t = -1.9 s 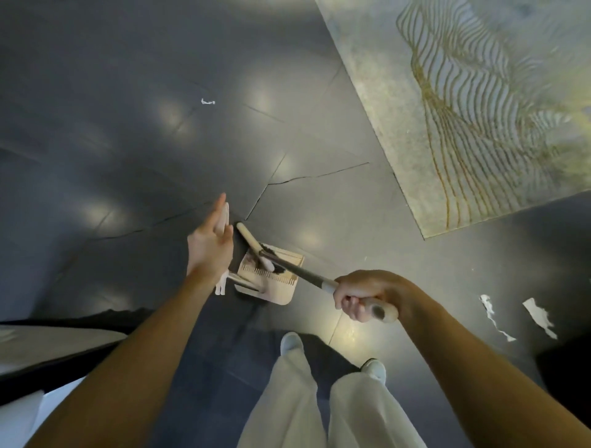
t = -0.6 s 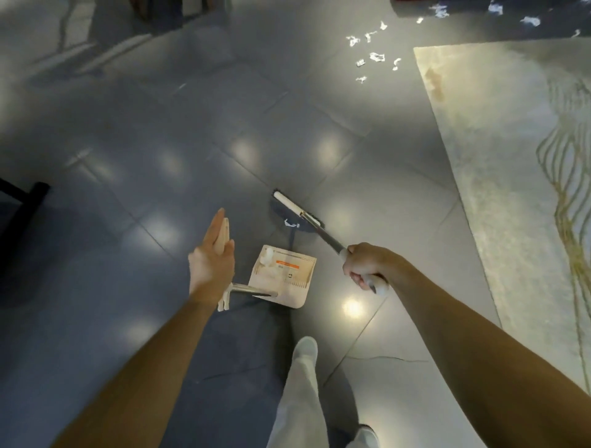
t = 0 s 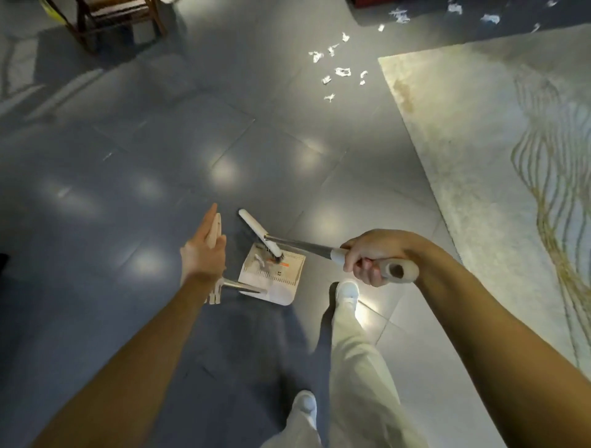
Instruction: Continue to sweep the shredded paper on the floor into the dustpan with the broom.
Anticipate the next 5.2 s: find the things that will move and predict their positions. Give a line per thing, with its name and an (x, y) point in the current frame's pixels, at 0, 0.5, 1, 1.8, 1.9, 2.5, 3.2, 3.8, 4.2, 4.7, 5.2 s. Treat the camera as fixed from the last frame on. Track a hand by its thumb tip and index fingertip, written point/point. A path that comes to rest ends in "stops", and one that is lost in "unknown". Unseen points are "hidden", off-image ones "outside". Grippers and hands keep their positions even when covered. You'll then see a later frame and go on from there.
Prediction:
beige broom with metal handle: (305, 247) (385, 35) outside outside outside outside outside outside outside outside outside
beige long-handled dustpan: (271, 275) (334, 83) outside outside outside outside outside outside outside outside outside
white paper scrap: (316, 56) (316, 56) (316, 56) (316, 56) (316, 56) (316, 56) outside hidden hidden hidden hidden
left hand: (220, 236)/(215, 208) (287, 48)/(283, 20) outside outside outside outside outside outside outside outside outside
right hand: (345, 271)/(340, 272) (395, 64)/(393, 61) outside outside outside outside outside outside outside outside outside

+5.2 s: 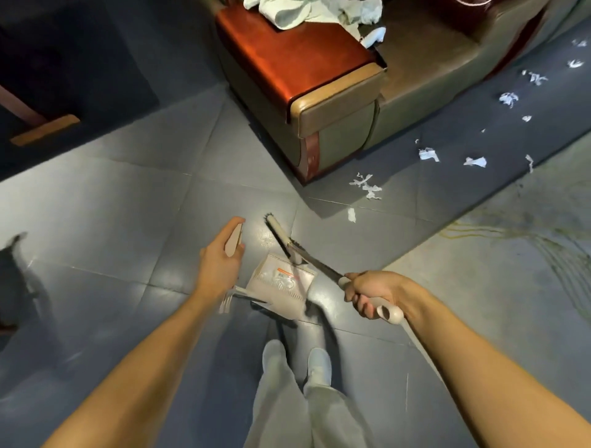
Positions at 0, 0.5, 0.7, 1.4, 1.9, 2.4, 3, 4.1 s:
beige broom with metal handle: (319, 265) (348, 211) (397, 173) (401, 150) (345, 206) (272, 294) (191, 369) (307, 195)
beige long-handled dustpan: (280, 286) (290, 231) (313, 200) (360, 148) (295, 203) (176, 277) (139, 371) (253, 216)
white paper scrap: (367, 186) (367, 186) (367, 186) (382, 138) hidden hidden hidden hidden
left hand: (239, 242)/(247, 219) (264, 191)/(274, 166) (294, 160)/(306, 136) (341, 109)/(354, 90) (271, 152)/(279, 132) (138, 214)/(138, 197) (130, 301)/(137, 287) (228, 156)/(236, 139)
right hand: (353, 297)/(335, 287) (381, 247)/(374, 234) (422, 208)/(424, 196) (424, 183)/(413, 174) (381, 248)/(372, 228) (293, 346)/(286, 331) (178, 432)/(187, 410) (300, 227)/(305, 218)

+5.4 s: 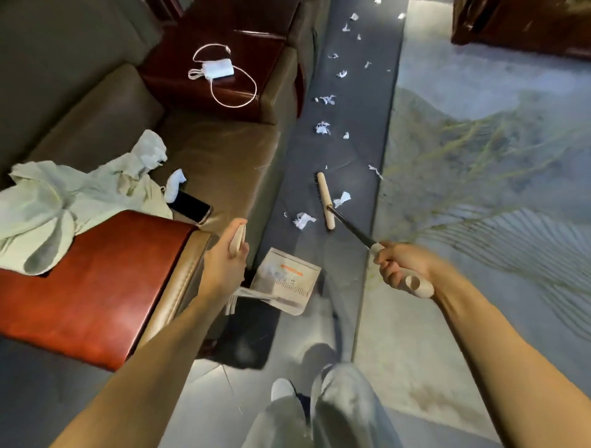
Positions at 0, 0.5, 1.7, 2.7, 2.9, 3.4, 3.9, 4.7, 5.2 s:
beige broom with metal handle: (351, 227) (365, 150) (327, 129) (394, 85) (395, 85) (378, 58) (356, 56) (363, 21) (383, 1)
beige long-handled dustpan: (284, 281) (305, 189) (296, 154) (340, 99) (345, 90) (346, 79) (336, 65) (348, 28) (355, 21)
crumpled white paper scrap: (322, 127) (322, 127) (322, 127) (322, 127) (322, 127) (322, 127) (322, 127) (350, 19) hidden
left hand: (244, 242)/(250, 222) (268, 165)/(272, 148) (277, 128)/(280, 111) (320, 81)/(325, 64) (327, 72)/(332, 54) (323, 61)/(326, 46) (323, 43)/(324, 29) (326, 9)/(325, 4) (335, 9)/outside
right hand: (378, 263)/(378, 250) (382, 183)/(385, 177) (351, 161)/(360, 144) (409, 109)/(407, 108) (408, 109)/(408, 103) (401, 76)/(401, 71) (379, 68)/(381, 59) (382, 35)/(382, 31) (406, 8)/(408, 3)

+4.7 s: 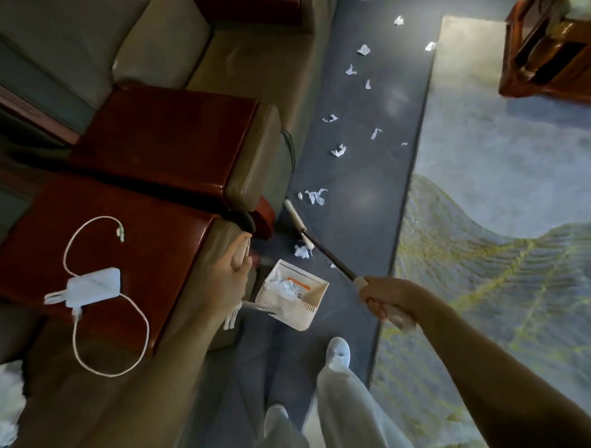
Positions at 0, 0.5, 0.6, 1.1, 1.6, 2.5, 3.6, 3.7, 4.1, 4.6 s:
beige broom with metal handle: (329, 255) (363, 256) (369, 258) (335, 323) (380, 331) (360, 141) (408, 55) (407, 44) (377, 52) (432, 4)
beige long-handled dustpan: (291, 295) (306, 276) (306, 284) (294, 307) (306, 318) (315, 194) (354, 97) (354, 88) (354, 66) (376, 41)
left hand: (248, 254)/(249, 232) (270, 243)/(277, 220) (273, 249)/(281, 227) (284, 253)/(294, 232) (305, 270)/(320, 250) (278, 162)/(280, 144) (319, 66)/(323, 51) (322, 56)/(325, 42) (338, 30)/(342, 15) (366, 12)/outside
right hand: (363, 301)/(362, 298) (413, 294)/(415, 294) (420, 302)/(418, 310) (375, 387)/(370, 381) (379, 393)/(383, 393) (381, 174)/(383, 164) (438, 79)/(446, 64) (433, 69)/(438, 56) (399, 73)/(399, 64) (464, 26)/(463, 11)

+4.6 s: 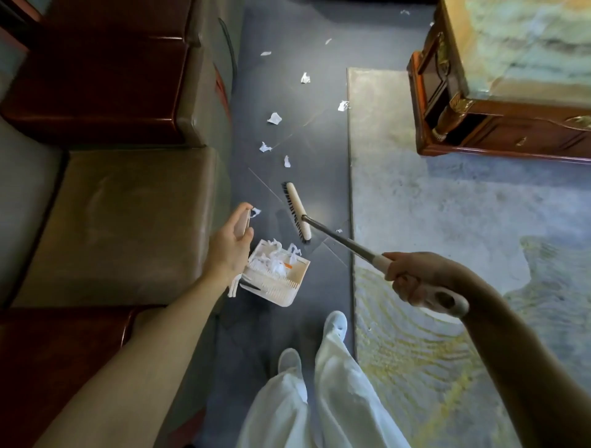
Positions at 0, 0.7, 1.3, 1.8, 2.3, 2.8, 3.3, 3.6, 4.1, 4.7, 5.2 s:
beige broom with metal handle: (340, 238) (351, 218) (335, 173) (271, 157) (300, 160) (314, 159) (296, 157) (300, 194) (326, 158) (327, 60) (310, 69)
beige long-handled dustpan: (274, 272) (325, 232) (293, 222) (252, 198) (255, 201) (268, 200) (261, 194) (264, 192) (273, 181) (286, 106) (287, 73)
left hand: (251, 226)/(253, 201) (291, 187)/(290, 167) (247, 194)/(246, 176) (203, 171)/(201, 155) (216, 179)/(218, 153) (236, 167)/(237, 147) (228, 162)/(228, 144) (229, 160)/(228, 142) (239, 152)/(242, 127) (248, 85)/(250, 67) (255, 50)/(251, 39)
right hand: (390, 280)/(383, 264) (389, 250)/(382, 245) (372, 191)/(367, 184) (293, 173)/(292, 166) (340, 169)/(340, 160) (357, 167)/(355, 160) (332, 185)/(322, 179) (341, 226)/(329, 215) (394, 182)/(372, 171) (361, 80)/(350, 79) (338, 76)/(330, 81)

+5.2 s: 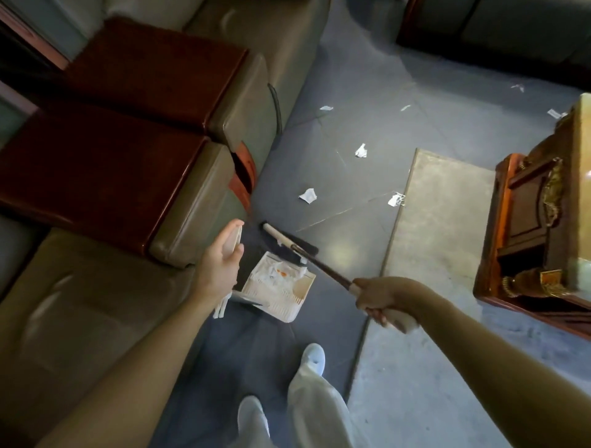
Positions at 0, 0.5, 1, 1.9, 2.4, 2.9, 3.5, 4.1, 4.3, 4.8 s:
beige broom with metal handle: (323, 267) (357, 221) (342, 157) (463, 119) (450, 139) (449, 66) (402, 46) outside outside outside
beige long-handled dustpan: (277, 286) (290, 241) (296, 180) (388, 126) (419, 130) (405, 85) (380, 43) (368, 8) outside outside
left hand: (239, 242)/(242, 220) (250, 204)/(250, 183) (265, 129)/(271, 113) (373, 89)/(383, 73) (415, 77)/(421, 67) (381, 38)/(390, 26) (369, 5)/outside outside outside outside
right hand: (357, 308)/(349, 290) (409, 266)/(391, 253) (356, 189)/(355, 188) (488, 164)/(481, 149) (481, 170)/(466, 164) (480, 94)/(464, 94) (428, 63)/(417, 62) outside outside/(402, 4) outside

